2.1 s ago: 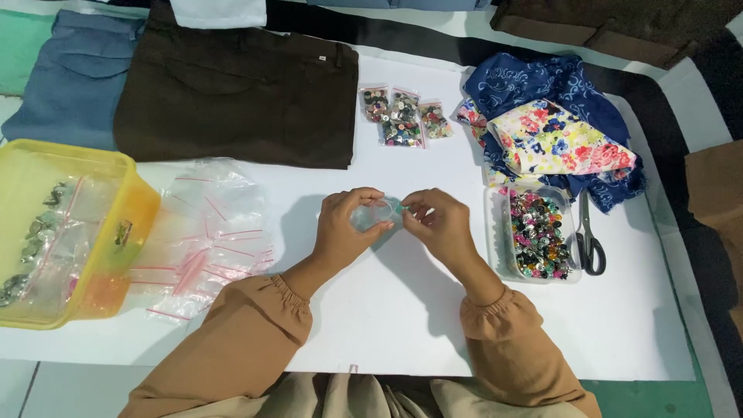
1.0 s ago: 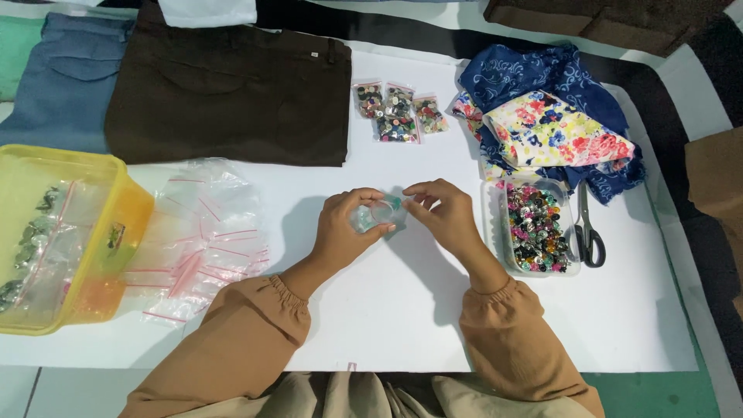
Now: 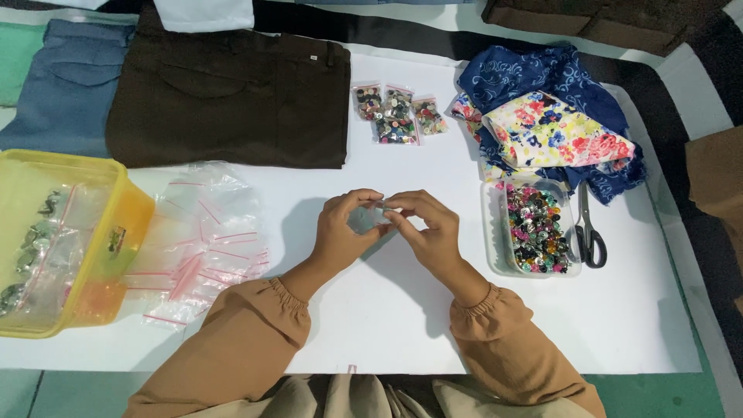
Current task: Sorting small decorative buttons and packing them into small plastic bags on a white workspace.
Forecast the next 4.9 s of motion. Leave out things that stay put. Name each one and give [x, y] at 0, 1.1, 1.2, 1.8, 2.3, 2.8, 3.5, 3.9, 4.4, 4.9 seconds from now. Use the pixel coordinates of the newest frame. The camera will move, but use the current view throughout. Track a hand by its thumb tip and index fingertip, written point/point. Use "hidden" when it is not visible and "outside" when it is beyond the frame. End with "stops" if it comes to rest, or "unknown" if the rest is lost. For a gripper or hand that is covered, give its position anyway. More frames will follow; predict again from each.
small clear zip bag: [367, 217] [364, 214] [366, 215] [365, 217] [368, 224] [372, 241] [198, 291] [4, 274] [65, 262] [66, 261]
left hand: [389, 226]/[381, 200] [383, 223]/[374, 194] [383, 223]/[375, 196] [382, 223]/[375, 195] [382, 225]/[375, 196] [379, 240]/[367, 239] [180, 285]/[183, 286] outside [24, 271]/[5, 257] [32, 289]/[30, 279]
right hand: [385, 212]/[386, 204] [399, 198]/[397, 192] [397, 198]/[397, 192] [371, 221]/[379, 210] [384, 217]/[383, 212] [382, 223]/[384, 207] [210, 276]/[199, 249] [18, 260]/[0, 225] [72, 231]/[58, 238] [93, 242]/[96, 242]

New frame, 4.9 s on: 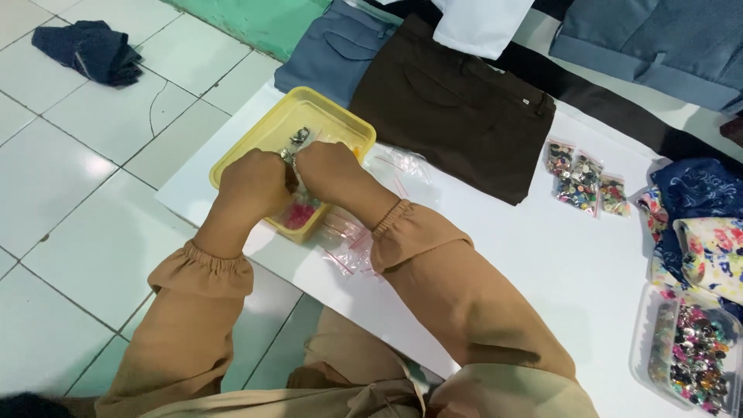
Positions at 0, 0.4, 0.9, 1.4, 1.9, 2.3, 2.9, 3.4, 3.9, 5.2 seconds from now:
silver button: hidden hidden hidden hidden hidden hidden hidden [721, 354] [590, 289] [548, 256]
silver button: hidden hidden hidden hidden hidden hidden hidden [713, 354] [590, 300] [532, 256]
left hand: [277, 197]/[273, 188] [345, 167]/[360, 153] [602, 283]/[624, 278] [702, 361]/[713, 354] [702, 362]/[707, 360] [711, 356]/[717, 353] [700, 361]/[709, 358] [722, 359]/[728, 357] [587, 290]/[589, 286] [641, 326]/[672, 328]
right hand: [315, 180]/[316, 181] [358, 185]/[355, 179] [625, 298]/[626, 287] outside [728, 374]/[731, 362] [742, 372]/outside [713, 368]/[715, 362] outside [627, 316]/[631, 314] [705, 342]/[708, 330]

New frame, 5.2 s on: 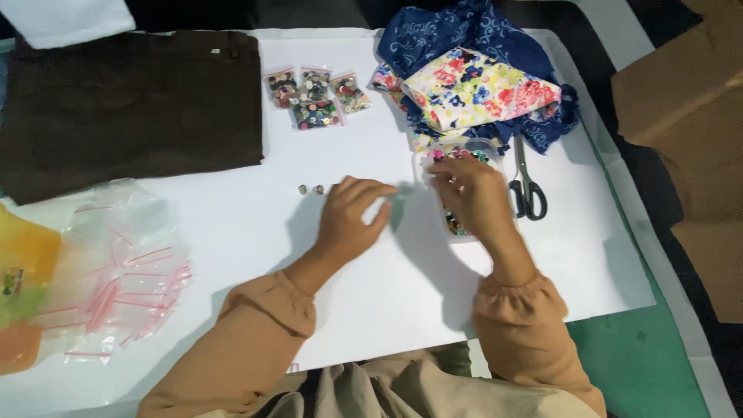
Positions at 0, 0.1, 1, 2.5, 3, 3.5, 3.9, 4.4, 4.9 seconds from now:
silver button: hidden hidden hidden [361, 188] [301, 196] [306, 197] [310, 198] stops
silver button: hidden hidden hidden [371, 187] [320, 194] [316, 198] [321, 199] [328, 199] [328, 199]
left hand: [385, 202]/[397, 191] [420, 202]/[429, 193] [460, 189]/[460, 185] [361, 190]/[365, 185] [303, 203]/[305, 194] [300, 203]/[299, 191] [359, 205]/[364, 197] [463, 180]/[473, 170] [471, 174]/[478, 168]
right hand: [436, 181]/[429, 170] [476, 181]/[466, 175] [471, 189]/[472, 183] [377, 191]/[371, 183] [332, 196]/[323, 193] [326, 200]/[321, 194] [414, 180]/[410, 165] [498, 180]/[496, 171] [491, 177]/[491, 172]

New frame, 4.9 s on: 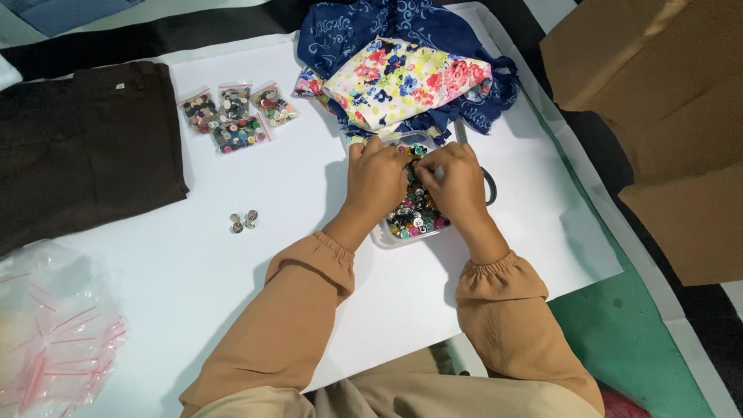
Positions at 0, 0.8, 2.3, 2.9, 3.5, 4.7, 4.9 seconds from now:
silver button: hidden [364, 183] [235, 235] [239, 238] stops
silver button: hidden [393, 174] [245, 236] [252, 235] [259, 233] stops
left hand: [401, 171]/[408, 163] [361, 189]/[365, 178] [230, 244]/[227, 235] [254, 239]/[250, 231] [385, 193]/[388, 186] [396, 173]/[407, 164] [395, 170]/[402, 151]
right hand: [422, 171]/[421, 166] [394, 174]/[396, 158] [248, 240]/[241, 237] [268, 243]/[259, 232] [435, 175]/[427, 167] [422, 176]/[415, 169] [410, 171]/[402, 154]

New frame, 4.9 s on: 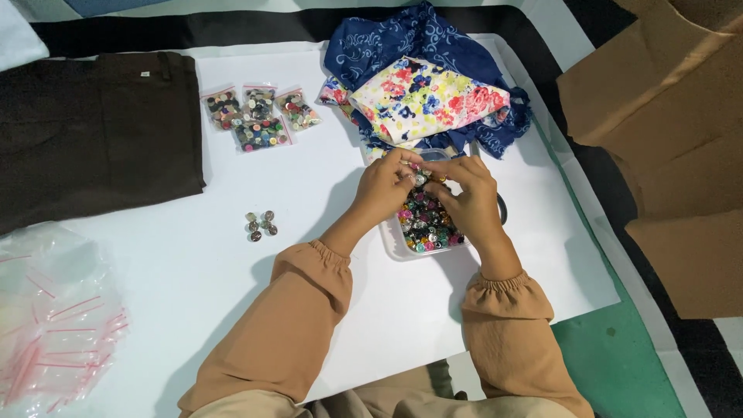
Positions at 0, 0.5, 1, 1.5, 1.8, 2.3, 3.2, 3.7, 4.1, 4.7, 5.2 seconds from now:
silver button: [416, 168] [414, 168] [405, 163] [410, 171] [410, 174] [405, 182] [321, 233] [247, 242] [245, 240] [250, 245] [250, 245]
silver button: hidden hidden hidden hidden hidden hidden [329, 228] [255, 235] [266, 238] stops
left hand: [410, 181]/[419, 164] [406, 178]/[424, 162] [405, 167]/[408, 162] [406, 174]/[410, 169] [405, 177]/[411, 170] [402, 185]/[406, 179] [322, 233]/[321, 229] [242, 245]/[242, 239] [243, 249]/[241, 238] [229, 246]/[224, 234] [95, 325]/[71, 312]
right hand: [427, 183]/[423, 166] [428, 181]/[428, 177] [411, 199]/[405, 189] [425, 185]/[418, 180] [411, 196]/[411, 189] [413, 196]/[411, 190] [329, 227]/[327, 222] [256, 239]/[256, 232] [273, 237]/[272, 233] [267, 226]/[270, 224] [168, 303]/[155, 303]

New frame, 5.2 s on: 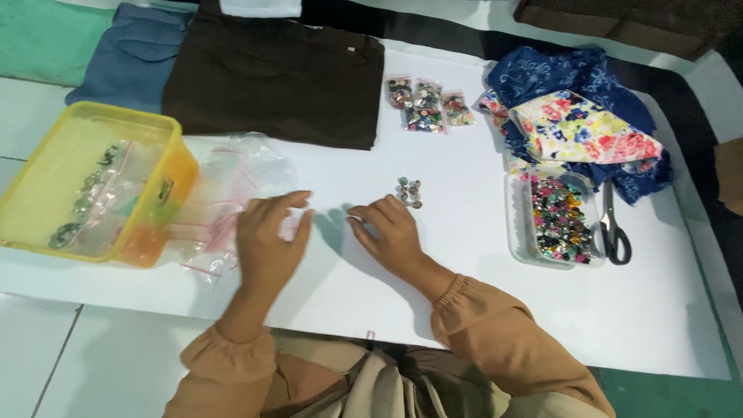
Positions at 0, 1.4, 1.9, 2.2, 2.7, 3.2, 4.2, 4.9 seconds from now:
small clear zip bag: hidden [288, 204] [396, 162] [383, 165] [392, 180] [396, 187] [385, 178] [381, 177]
left hand: [309, 213]/[310, 194] [296, 203]/[286, 180] [399, 156]/[400, 153] [385, 159]/[379, 158] [385, 175]/[387, 177] [408, 200]/[406, 162] [401, 190]/[393, 159] [401, 191]/[391, 159]
right hand: [352, 218]/[348, 213] [314, 184]/[298, 164] [419, 147]/[411, 125] [413, 151]/[404, 139] [398, 174]/[396, 172] [400, 191]/[401, 179] [411, 212]/[408, 202] [420, 177]/[417, 167]

